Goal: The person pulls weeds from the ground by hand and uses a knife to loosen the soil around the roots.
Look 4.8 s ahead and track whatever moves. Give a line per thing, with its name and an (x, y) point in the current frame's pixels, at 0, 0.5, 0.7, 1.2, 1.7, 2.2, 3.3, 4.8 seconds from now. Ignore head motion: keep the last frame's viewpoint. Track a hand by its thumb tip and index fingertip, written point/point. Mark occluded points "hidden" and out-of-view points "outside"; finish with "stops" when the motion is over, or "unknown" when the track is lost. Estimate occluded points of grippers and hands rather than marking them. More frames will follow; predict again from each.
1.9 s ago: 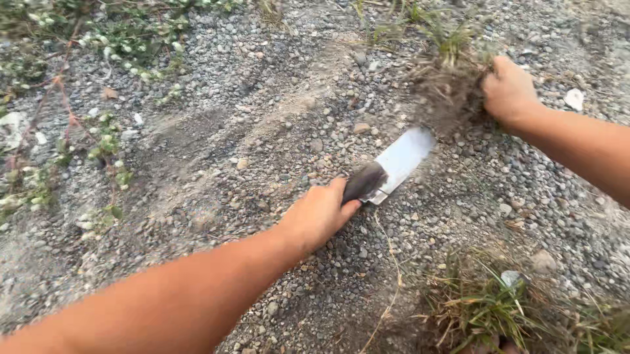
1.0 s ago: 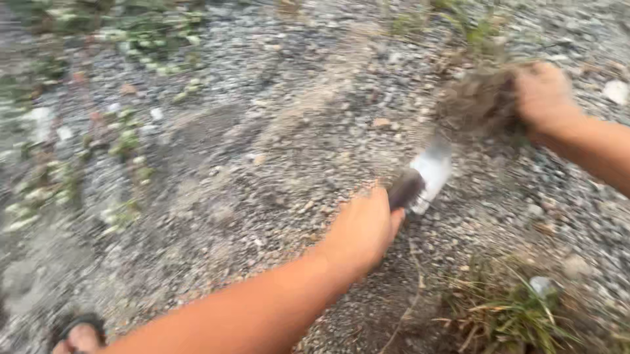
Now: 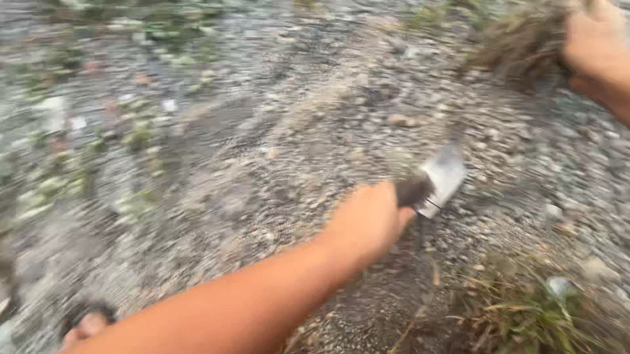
large knife with dark handle: (421, 189) (380, 162) (403, 146) (420, 177) (420, 186) (405, 178) (359, 145) (311, 155)
large green grass clump with roots: (522, 44) (554, 20) (537, 22) (490, 46) (504, 22) (518, 16) (453, 12) (464, 37)
left hand: (405, 216)/(387, 211) (354, 181)/(330, 183) (393, 146)/(353, 158) (430, 195)/(413, 203) (409, 215)/(396, 228) (370, 213)/(367, 202) (337, 179)/(325, 168) (298, 169)/(280, 180)
right hand: (561, 12)/(563, 22) (547, 30)/(574, 11) (533, 34)/outside (482, 77)/(539, 10) (508, 46)/(519, 25) (496, 53)/(528, 26) (461, 46)/(490, 2) (463, 64)/(486, 25)

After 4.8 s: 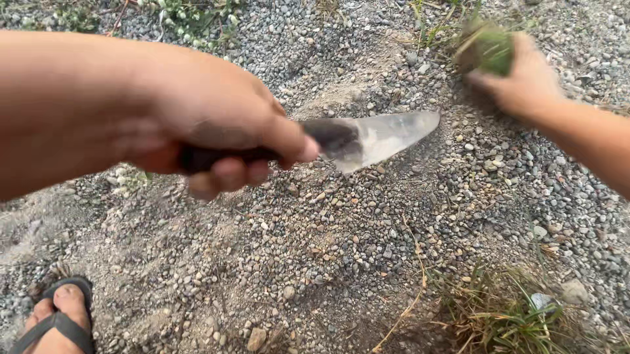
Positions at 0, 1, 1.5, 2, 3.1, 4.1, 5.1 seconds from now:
large knife with dark handle: (330, 140) (350, 139) (398, 133) (365, 126) (380, 149) (404, 108) (288, 88)
large green grass clump with roots: (484, 54) (517, 41) (462, 39) (515, 38) (499, 55) (556, 38) (599, 0)
left hand: (316, 151)/(296, 160) (307, 165)/(293, 158) (384, 164)/(367, 169) (326, 155)/(322, 137) (361, 180)/(344, 171) (369, 129)/(357, 127) (313, 104)/(297, 111)
right hand: (481, 79)/(507, 45) (519, 31)/(535, 16) (461, 74)/(487, 49) (515, 52)/(523, 35) (505, 65)/(500, 63) (548, 67)/(549, 57) (605, 28)/(595, 20)

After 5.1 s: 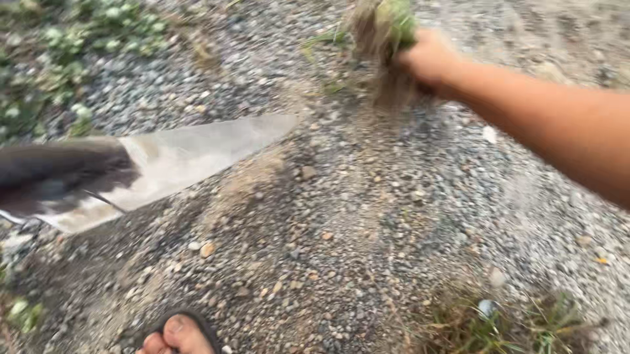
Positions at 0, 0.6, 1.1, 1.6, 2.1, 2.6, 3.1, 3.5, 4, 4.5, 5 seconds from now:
large knife with dark handle: (113, 172) (222, 193) (133, 201) (251, 175) (211, 189) (197, 205) (243, 150) (242, 183) (150, 179) (237, 156) (204, 163)
large green grass clump with roots: (386, 39) (312, 76) (326, 73) (343, 74) (433, 53) (508, 158) hidden hidden hidden (432, 157) (432, 157)
small green grass tuft: (330, 41) (330, 41) (330, 41) (330, 41) (330, 41) (330, 41) (330, 41) (321, 47) (326, 47) (314, 50) (322, 56)
left hand: (160, 184)/(138, 195) (192, 225)/(185, 227) (116, 205)/(113, 192) (238, 203)/(223, 201) (166, 228)/(172, 198) (141, 258)/(138, 251) (236, 164)/(230, 179) (236, 219)/(224, 222) (94, 232)/(86, 218) (228, 185)/(220, 192) (164, 205)/(153, 199)
right hand: (395, 61)/(387, 54) (334, 105)/(338, 105) (351, 94)/(350, 96) (352, 93)/(352, 99) (439, 70)/(432, 78) (496, 126)/(530, 95) (281, 69)/(305, 45) (306, 74)/(314, 64) (336, 65)/(347, 48) (328, 74)/(345, 71) (332, 72)/(341, 83)

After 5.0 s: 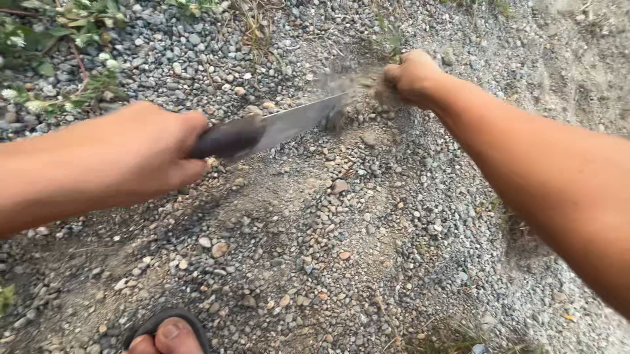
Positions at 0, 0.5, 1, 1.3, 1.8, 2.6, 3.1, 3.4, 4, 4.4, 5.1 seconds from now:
large knife with dark handle: (251, 135) (304, 150) (235, 120) (293, 69) (250, 81) (53, 266) (142, 183) (172, 203) (187, 200) (129, 185) (155, 172)
small green grass tuft: (390, 54) (367, 52) (401, 41) (398, 42) (448, 22) hidden hidden hidden hidden hidden hidden
dry brownish weed clump: (256, 32) (256, 32) (256, 32) (256, 32) (256, 32) (256, 32) (256, 32) (254, 18) (258, 24) (238, 7) outside
left hand: (198, 170)/(184, 160) (294, 170)/(279, 185) (187, 161)/(175, 150) (275, 90)/(245, 112) (205, 123)/(191, 106) (120, 247)/(101, 245) (123, 238)/(108, 241) (152, 263)/(145, 248) (173, 248)/(155, 233) (101, 252)/(85, 236) (141, 217)/(125, 215)
right hand: (384, 71)/(388, 86) (352, 95)/(370, 91) (409, 32)/(413, 47) (402, 29)/(406, 41) (467, 11)/(484, 18) (419, 68)/(429, 40) (236, 69)/(264, 23) (246, 56)/(264, 32) (260, 58)/(272, 42) (242, 36)/(253, 23) (236, 19)/(251, 10)

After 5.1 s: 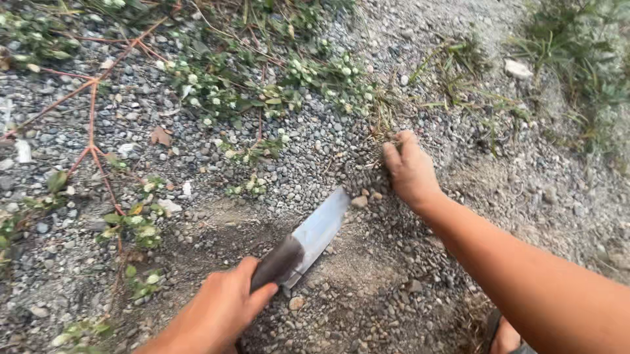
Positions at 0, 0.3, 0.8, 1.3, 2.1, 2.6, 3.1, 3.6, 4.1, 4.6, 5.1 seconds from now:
large knife with dark handle: (291, 251) (230, 279) (300, 225) (287, 235) (286, 218) (226, 260) (283, 192) (211, 234) (282, 182) (274, 191) (211, 243)
dry brownish weed clump: (384, 123) (375, 128) (377, 104) (370, 109) (376, 117) (372, 115) (360, 118) (419, 111) (368, 116) (372, 108) (364, 87)
left hand: (274, 287)/(259, 279) (178, 318)/(169, 299) (287, 262)/(272, 270) (272, 275)/(255, 268) (270, 255)/(248, 250) (163, 333)/(162, 301) (260, 227)/(246, 225) (170, 296)/(165, 267) (263, 214)/(254, 212) (248, 235)/(233, 220) (162, 289)/(142, 287)
right hand: (379, 144)/(390, 138) (385, 133)/(390, 129) (357, 124)/(369, 115) (371, 120)/(376, 121) (377, 113)/(375, 122) (376, 93)/(373, 98) (371, 81)/(367, 99) (447, 64)/(439, 77) (353, 97)/(376, 85) (365, 88)/(374, 92) (352, 97)/(381, 97)

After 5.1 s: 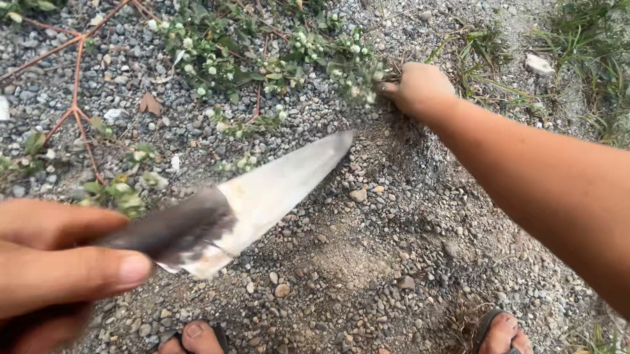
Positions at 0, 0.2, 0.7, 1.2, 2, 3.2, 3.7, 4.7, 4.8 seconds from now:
large knife with dark handle: (217, 216) (313, 193) (294, 202) (250, 182) (250, 200) (296, 187) (291, 174) (256, 179) (247, 194)
dry brownish weed clump: (394, 77) (393, 103) (391, 98) (387, 90) (407, 95) (412, 97) (422, 88) (422, 100) (426, 102)
left hand: (162, 254)/(144, 250) (291, 228)/(277, 235) (273, 248)/(258, 234) (212, 224)/(181, 239) (224, 247)/(214, 224) (271, 228)/(260, 214) (274, 189)/(256, 213) (216, 222)/(206, 210) (221, 221)/(199, 228)
right hand: (379, 88)/(411, 89) (381, 93)/(404, 99) (382, 83)/(387, 93) (380, 90)/(401, 83) (412, 80)/(411, 82) (422, 90)/(427, 90) (429, 78)/(434, 56) (436, 72)/(437, 78) (438, 72)/(438, 80)

